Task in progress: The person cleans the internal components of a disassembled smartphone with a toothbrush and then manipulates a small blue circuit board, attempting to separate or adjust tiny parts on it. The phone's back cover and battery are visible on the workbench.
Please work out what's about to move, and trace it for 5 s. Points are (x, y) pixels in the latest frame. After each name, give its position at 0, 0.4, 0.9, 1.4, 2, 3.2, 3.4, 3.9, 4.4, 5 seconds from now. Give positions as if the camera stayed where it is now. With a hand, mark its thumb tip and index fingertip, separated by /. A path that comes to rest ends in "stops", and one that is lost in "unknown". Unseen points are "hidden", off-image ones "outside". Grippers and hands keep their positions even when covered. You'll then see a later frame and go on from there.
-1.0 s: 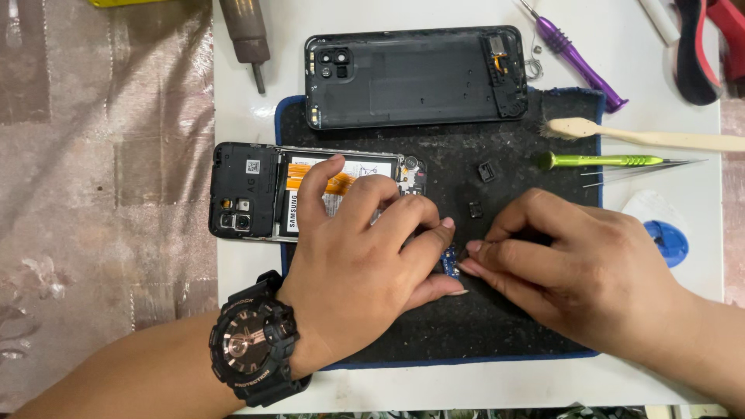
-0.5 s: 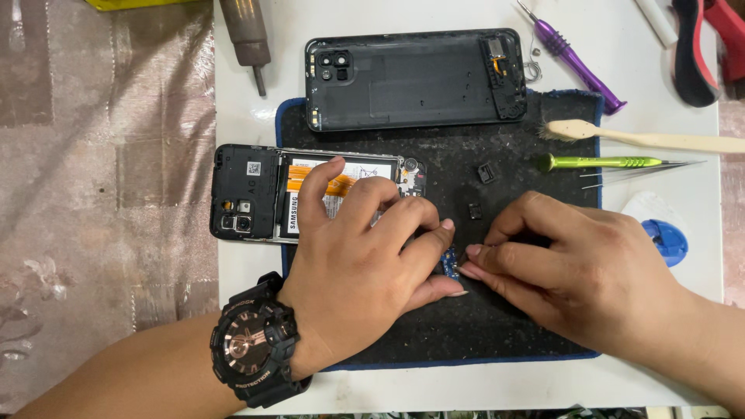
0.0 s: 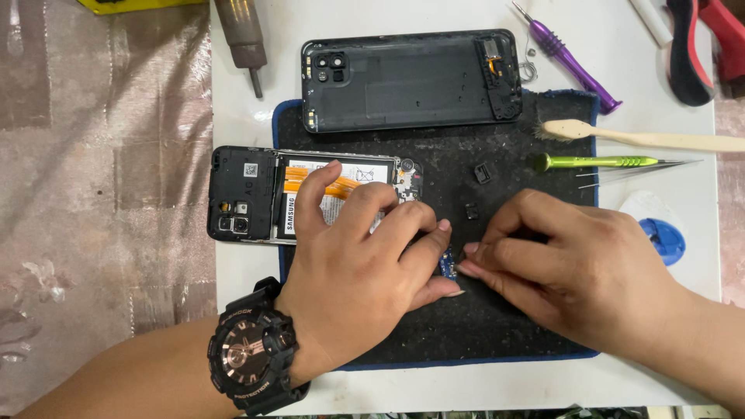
right hand: (477, 268)/(495, 264) (473, 271)/(494, 265) (475, 266)/(495, 262) (481, 266)/(505, 265) (480, 268)/(504, 264) (484, 270)/(508, 269) (483, 269)/(508, 268) (476, 272)/(502, 271) (476, 269)/(500, 265) (477, 271)/(509, 271)

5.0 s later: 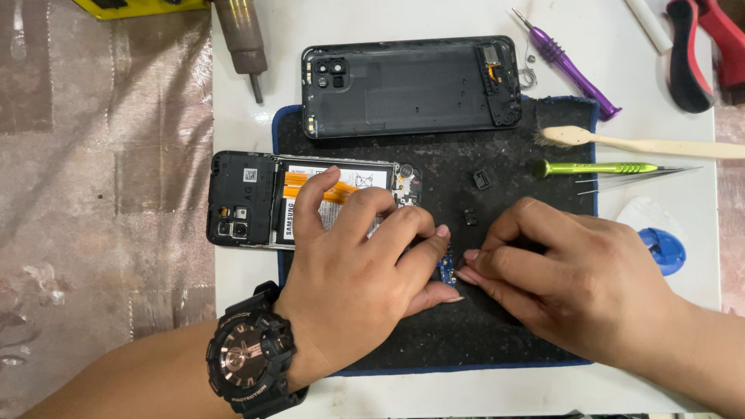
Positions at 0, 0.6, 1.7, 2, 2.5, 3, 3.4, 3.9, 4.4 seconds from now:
small metal razor blade: (460, 267) (457, 263) (461, 269) (477, 234) (469, 258) (464, 265) stops
right hand: (476, 276)/(506, 275) (471, 274)/(492, 268) (475, 280)/(490, 270) (495, 249)/(501, 226) (495, 273)/(497, 257) (494, 277)/(484, 255) (485, 280)/(484, 262) (486, 275)/(485, 256) (481, 279)/(481, 266)

